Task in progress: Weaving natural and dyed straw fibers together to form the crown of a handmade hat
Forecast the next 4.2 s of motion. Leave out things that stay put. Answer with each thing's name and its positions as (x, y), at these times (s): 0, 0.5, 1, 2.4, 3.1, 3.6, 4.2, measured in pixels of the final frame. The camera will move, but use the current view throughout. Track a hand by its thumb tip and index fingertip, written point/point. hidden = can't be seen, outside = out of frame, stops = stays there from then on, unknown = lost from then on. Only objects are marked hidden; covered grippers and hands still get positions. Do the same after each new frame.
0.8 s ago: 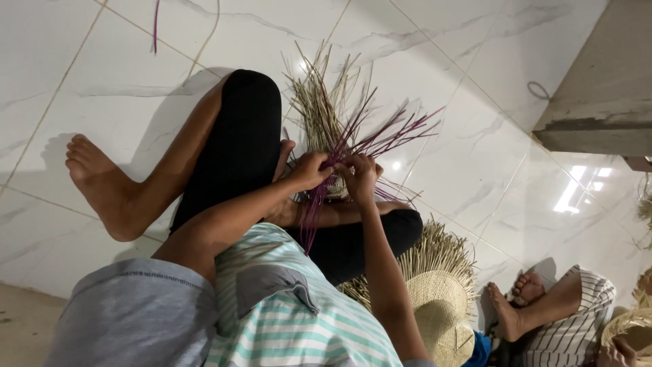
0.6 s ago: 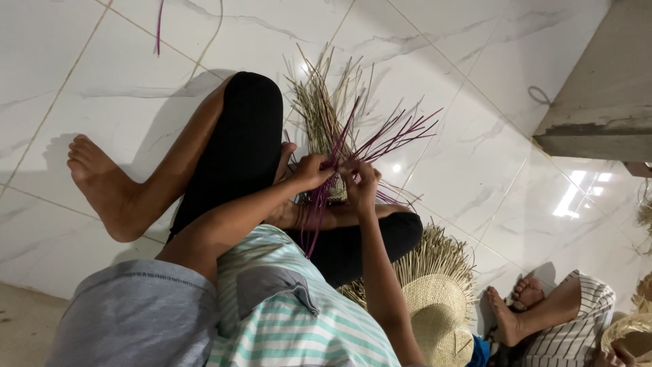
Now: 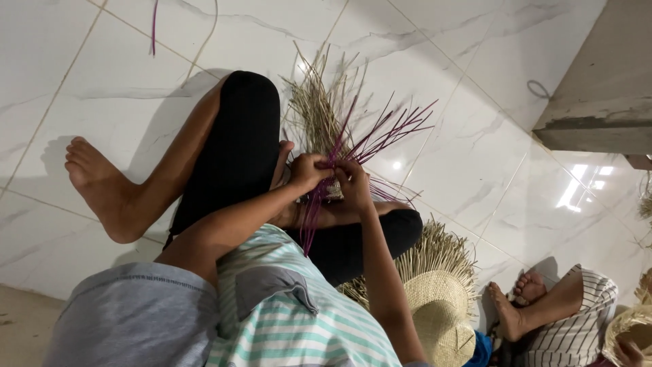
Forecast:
left hand: (335, 172)/(330, 167) (320, 157)/(320, 160) (324, 158)/(317, 164) (324, 162)/(323, 159) (325, 162)/(323, 161) (326, 163)/(324, 163) (330, 167)/(324, 165)
right hand: (335, 171)/(334, 167) (294, 168)/(296, 166) (322, 171)/(318, 162) (326, 161)/(333, 160) (328, 172)/(331, 170) stops

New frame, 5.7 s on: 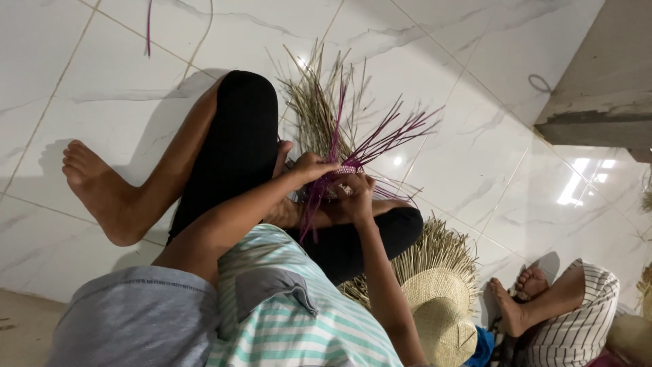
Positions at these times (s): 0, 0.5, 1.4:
right hand: (328, 186)/(334, 183) (337, 170)/(336, 166) (343, 173)/(341, 165)

